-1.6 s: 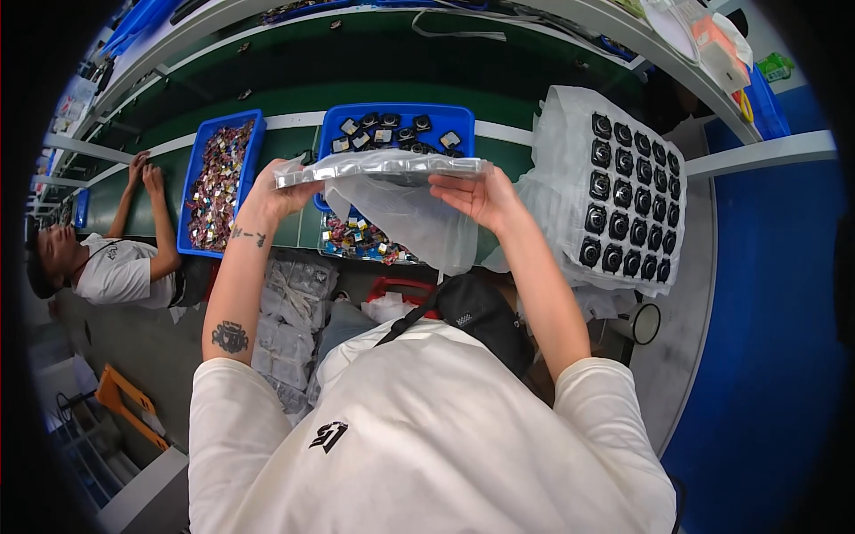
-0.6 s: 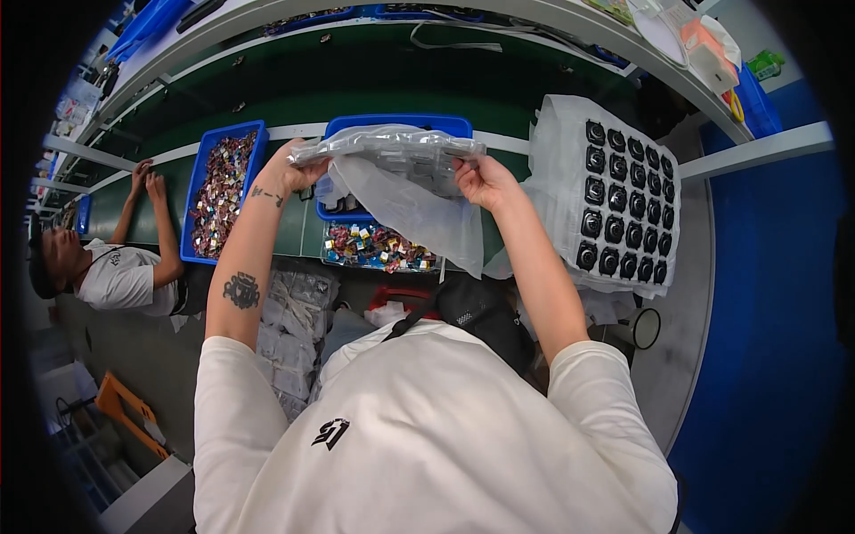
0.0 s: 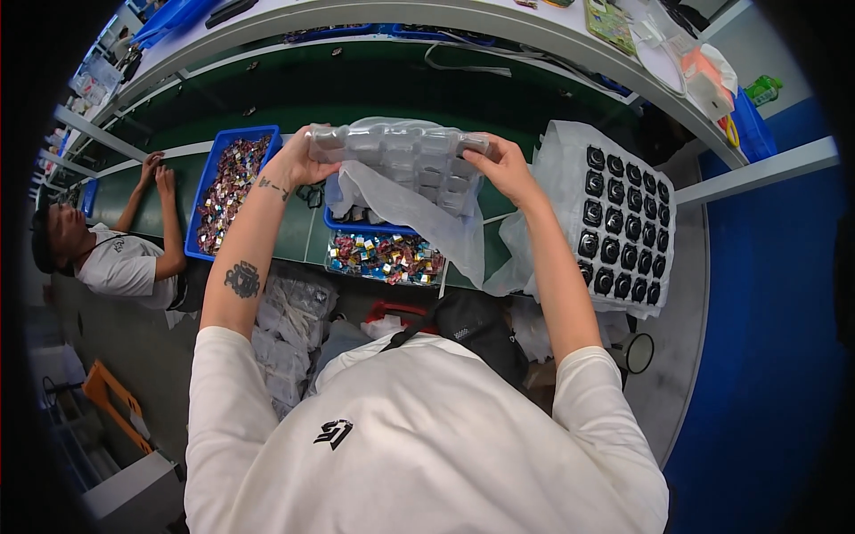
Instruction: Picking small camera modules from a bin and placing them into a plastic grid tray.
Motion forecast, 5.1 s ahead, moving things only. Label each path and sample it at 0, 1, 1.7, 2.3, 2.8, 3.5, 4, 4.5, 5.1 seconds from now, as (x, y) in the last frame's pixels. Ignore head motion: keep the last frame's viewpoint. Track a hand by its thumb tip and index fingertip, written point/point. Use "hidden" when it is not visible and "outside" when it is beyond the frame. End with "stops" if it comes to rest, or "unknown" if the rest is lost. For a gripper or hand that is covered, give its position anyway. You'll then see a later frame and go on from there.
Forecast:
clear plastic grid tray: (401, 160) (401, 154) (402, 151) (410, 144) (409, 145) (408, 142) (405, 241) (624, 253) hidden
white liner sheet: (414, 214) (417, 225) (415, 226) (417, 226) (411, 229) (413, 237) (405, 227) (432, 251) (569, 421)
left hand: (325, 124)/(341, 136) (362, 145)/(325, 131) (369, 141)/(348, 147) (384, 150)/(365, 148) (353, 132)/(349, 127) (352, 128)/(347, 125) (297, 174)/(305, 139) (332, 158)/(345, 153) (493, 398)/(500, 388)
right hand: (466, 159)/(458, 136) (443, 166)/(453, 160) (435, 175)/(443, 166) (441, 171)/(456, 162) (464, 163)/(482, 156) (466, 155)/(474, 142) (510, 260)/(510, 246) (615, 273)/(613, 254) (524, 453)/(524, 437)

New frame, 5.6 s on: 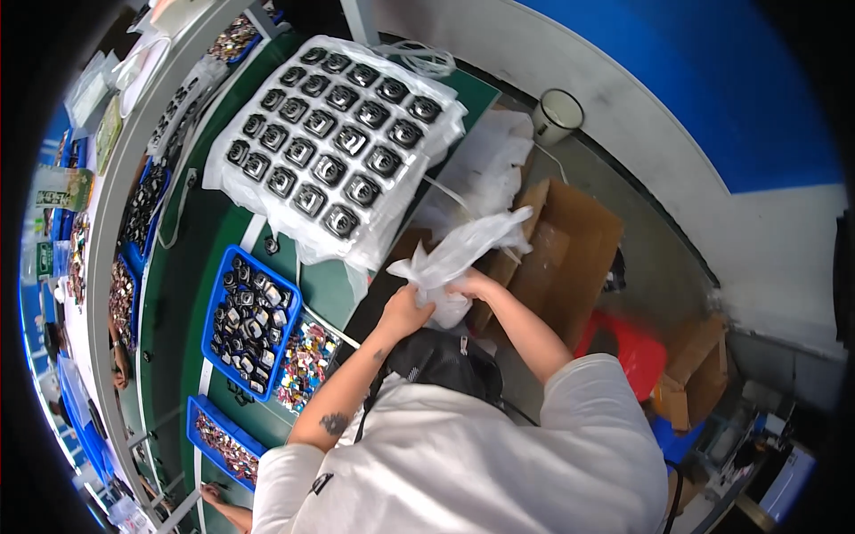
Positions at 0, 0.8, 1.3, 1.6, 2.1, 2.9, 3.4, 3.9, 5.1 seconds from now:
clear grid tray with black modules: (325, 131) (325, 131) (325, 131) (325, 131) (331, 127) (295, 168) (266, 353) (266, 377) (236, 368)
white liner sheet: (325, 139) (325, 139) (325, 139) (325, 139) (329, 139) (300, 167) (269, 331) (266, 350) (268, 354)
small black camera module: (271, 244) (264, 251) (224, 287) hidden hidden hidden hidden hidden hidden
left hand: (434, 309)/(421, 298) (286, 250)/(270, 237) (241, 295)/(224, 280) (275, 242)/(271, 235) (304, 200)/(304, 212) (257, 216)/(256, 207) (260, 392)/(258, 377) (260, 417)/(256, 396) (214, 384)/(225, 387)
right hand: (447, 287)/(449, 284) (463, 271)/(462, 268) (481, 184)/(478, 181) (425, 85)/(437, 73) (428, 73)/(435, 76) (354, 105)/(347, 94) (287, 278)/(282, 266) (273, 303)/(267, 310) (236, 310)/(245, 301)

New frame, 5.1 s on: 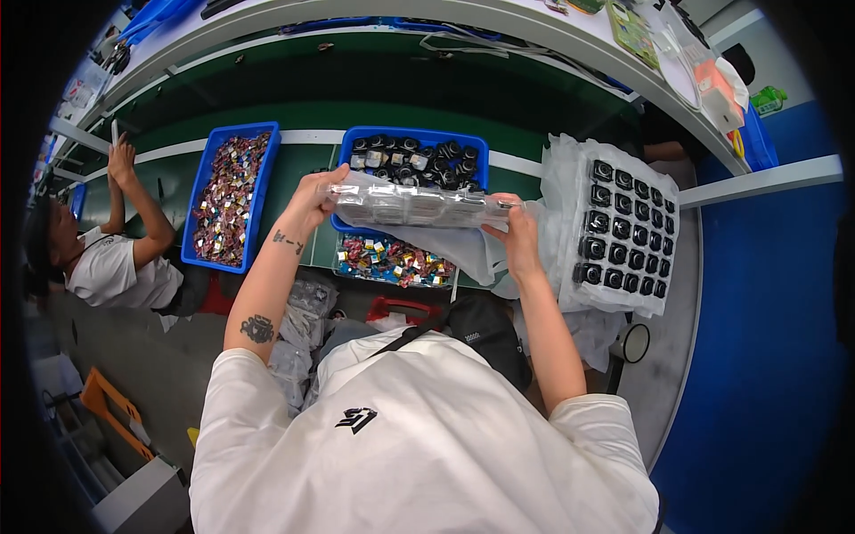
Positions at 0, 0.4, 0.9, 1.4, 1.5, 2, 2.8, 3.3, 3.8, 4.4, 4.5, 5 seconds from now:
clear grid tray with black modules: (417, 204) (416, 196) (423, 201) (416, 206) (413, 206) (412, 233) (412, 176) (415, 177) (419, 180) (409, 221) (407, 244) (422, 294)
white liner sheet: (441, 234) (447, 234) (449, 236) (435, 226) (433, 226) (422, 200) (435, 220) (434, 222) (443, 225) (421, 225) (423, 222) (430, 242)
left hand: (344, 164)/(345, 178) (347, 151)/(347, 161) (407, 176)/(417, 147) (425, 170)/(418, 178) (425, 169)/(420, 177) (385, 154)/(384, 156) (365, 138)/(376, 154) (357, 152)/(368, 158) (366, 153)/(378, 155) (387, 170)/(381, 185) (382, 184)/(379, 195) (359, 288)/(359, 260)
right hand: (512, 207)/(490, 197) (506, 208)/(519, 167) (508, 198)/(510, 173) (433, 205)/(442, 189) (434, 208)/(442, 196) (439, 237)/(441, 225) (436, 147)/(445, 139) (442, 149)/(451, 142) (442, 161)/(450, 155) (449, 229)/(451, 216) (446, 250)/(448, 237) (435, 313)/(436, 304)

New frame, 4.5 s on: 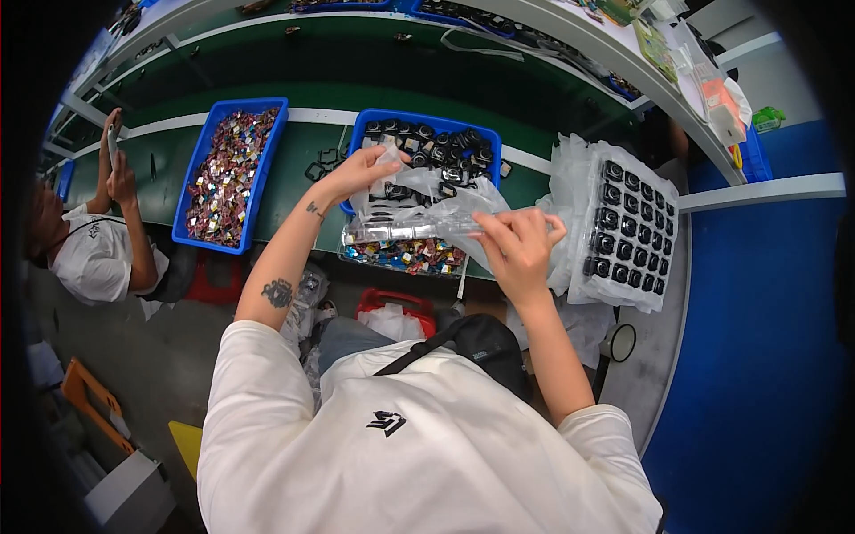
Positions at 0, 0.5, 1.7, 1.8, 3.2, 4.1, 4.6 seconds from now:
clear grid tray with black modules: (427, 227) (440, 276) (425, 173) (429, 169) (442, 148) (448, 153) (480, 141)
white liner sheet: (441, 207) (450, 226) (438, 208) (439, 206) (440, 189) stops
left hand: (402, 166)/(397, 177) (377, 269)/(376, 241) (385, 176)/(379, 164) (391, 172)/(378, 158) (393, 192)/(374, 165) (446, 211)/(472, 177) (394, 209)/(391, 192)
right hand: (475, 234)/(479, 221) (457, 298)/(461, 288) (473, 175)/(481, 168) (473, 172)/(483, 168) (489, 169)/(496, 101) (488, 142)/(485, 115) (544, 134)/(543, 108)

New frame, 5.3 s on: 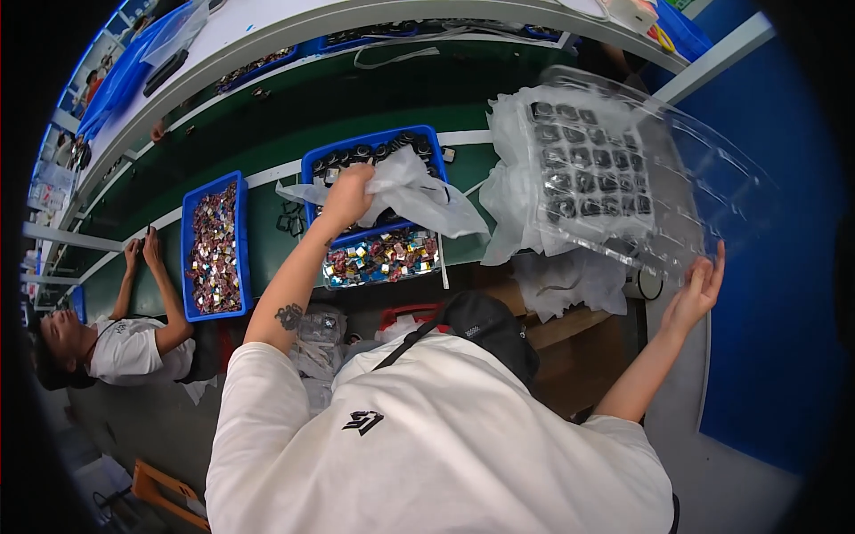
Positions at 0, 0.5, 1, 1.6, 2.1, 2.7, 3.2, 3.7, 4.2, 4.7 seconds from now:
clear grid tray with black modules: (641, 174) (600, 370) hidden hidden hidden hidden hidden hidden hidden hidden
white liner sheet: (401, 191) (399, 108) (338, 223) (455, 257) (533, 299) hidden hidden hidden hidden hidden
small black camera module: hidden hidden hidden hidden (422, 111) (373, 102) hidden hidden hidden hidden
left hand: (369, 187)/(374, 177) (313, 102)/(316, 98) (305, 200)/(297, 186) (426, 297)/(451, 281) (420, 233)/(428, 221) (380, 115)/(372, 104) (344, 213)/(340, 194) (349, 330)/(354, 328) (333, 236)/(338, 237) (341, 290)/(345, 289)
right hand: (703, 260)/(718, 245) (583, 414)/(572, 412) (537, 395)/(529, 400) (455, 308)/(462, 252) (540, 312)/(542, 304) (540, 278)/(551, 274) (491, 306)/(489, 306) (483, 330)/(482, 330) (532, 354)/(528, 354) (529, 335)/(525, 337)

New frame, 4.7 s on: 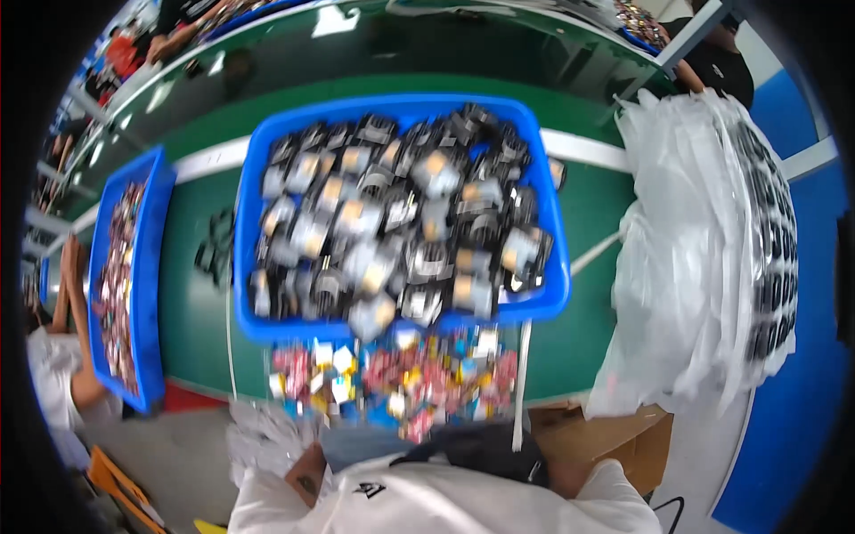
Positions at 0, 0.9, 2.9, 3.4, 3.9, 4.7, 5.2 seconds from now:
left hand: (321, 348)/(327, 346) (308, 287)/(315, 285) unknown
right hand: (565, 423)/(559, 423) (577, 398)/(571, 398) unknown

